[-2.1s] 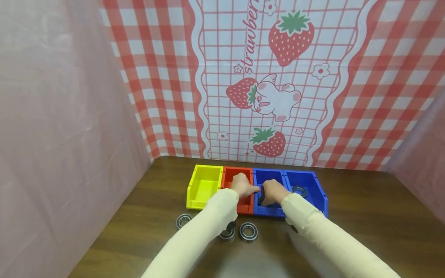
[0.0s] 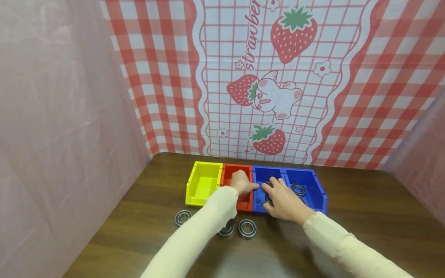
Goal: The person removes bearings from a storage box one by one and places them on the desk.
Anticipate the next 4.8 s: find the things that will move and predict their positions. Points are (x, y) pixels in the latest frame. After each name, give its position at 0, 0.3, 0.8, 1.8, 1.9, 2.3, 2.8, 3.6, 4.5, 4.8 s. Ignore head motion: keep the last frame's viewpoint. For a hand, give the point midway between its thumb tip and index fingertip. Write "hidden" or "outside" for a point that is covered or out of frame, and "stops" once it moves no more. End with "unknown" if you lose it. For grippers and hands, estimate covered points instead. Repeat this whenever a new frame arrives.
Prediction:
steel ball bearing: (268, 198) (269, 200) (272, 208) (269, 226) (268, 227) stops
right hand: (267, 195) (267, 198) (269, 205) (267, 225) (266, 226) (265, 229) (266, 232) (266, 231) (268, 207) (268, 190)

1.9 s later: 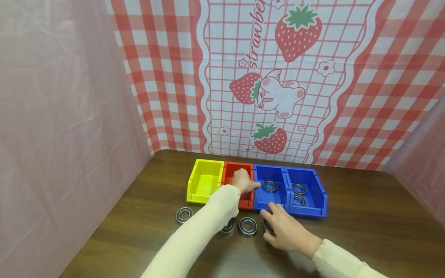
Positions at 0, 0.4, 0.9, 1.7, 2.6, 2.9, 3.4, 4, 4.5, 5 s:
steel ball bearing: (270, 185) (270, 185) (270, 185) (270, 185) (270, 185) hidden hidden hidden (264, 194) (264, 195)
right hand: (267, 224) (266, 227) (266, 230) (266, 229) (269, 205) (269, 188) (268, 184) (270, 187) stops

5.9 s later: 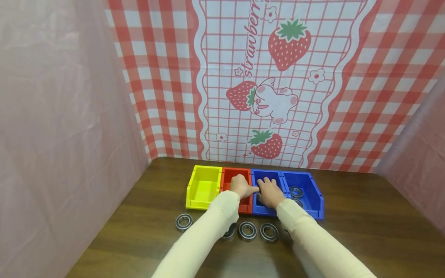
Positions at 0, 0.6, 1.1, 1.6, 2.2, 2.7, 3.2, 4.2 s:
steel ball bearing: (262, 198) (263, 193) (266, 193) (271, 198) (284, 217) (290, 230) stops
left hand: (259, 188) (258, 188) (259, 189) (258, 189) (257, 189) (257, 189) (257, 189) (271, 177)
right hand: (262, 188) (262, 185) (266, 191) (268, 199) (280, 219) (287, 233) (285, 234) (300, 217)

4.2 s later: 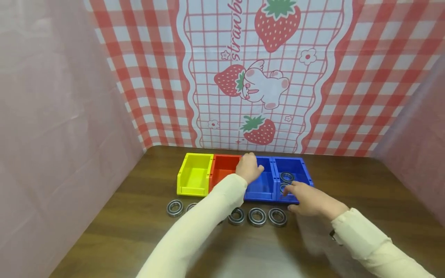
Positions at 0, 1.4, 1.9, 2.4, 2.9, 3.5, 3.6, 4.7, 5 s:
steel ball bearing: (285, 189) (285, 189) (285, 187) (284, 185) (286, 183) (290, 185) (291, 188) (297, 215) (296, 217)
left hand: (262, 163) (280, 175) stops
right hand: (287, 201) (288, 184) unknown

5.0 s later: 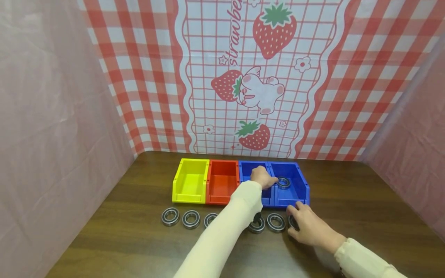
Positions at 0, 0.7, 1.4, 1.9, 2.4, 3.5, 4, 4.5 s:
right hand: (292, 222) (292, 223) (289, 201) (284, 186) (284, 182) stops

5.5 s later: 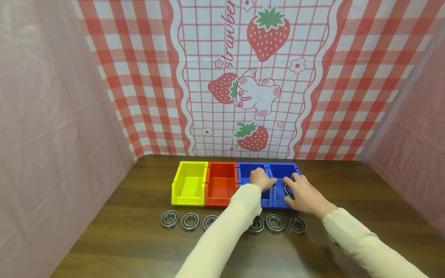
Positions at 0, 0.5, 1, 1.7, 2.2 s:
steel ball bearing: (289, 190) (295, 198) (304, 205) (313, 219) hidden
right hand: (288, 191) (293, 198) (301, 205) (309, 217) unknown

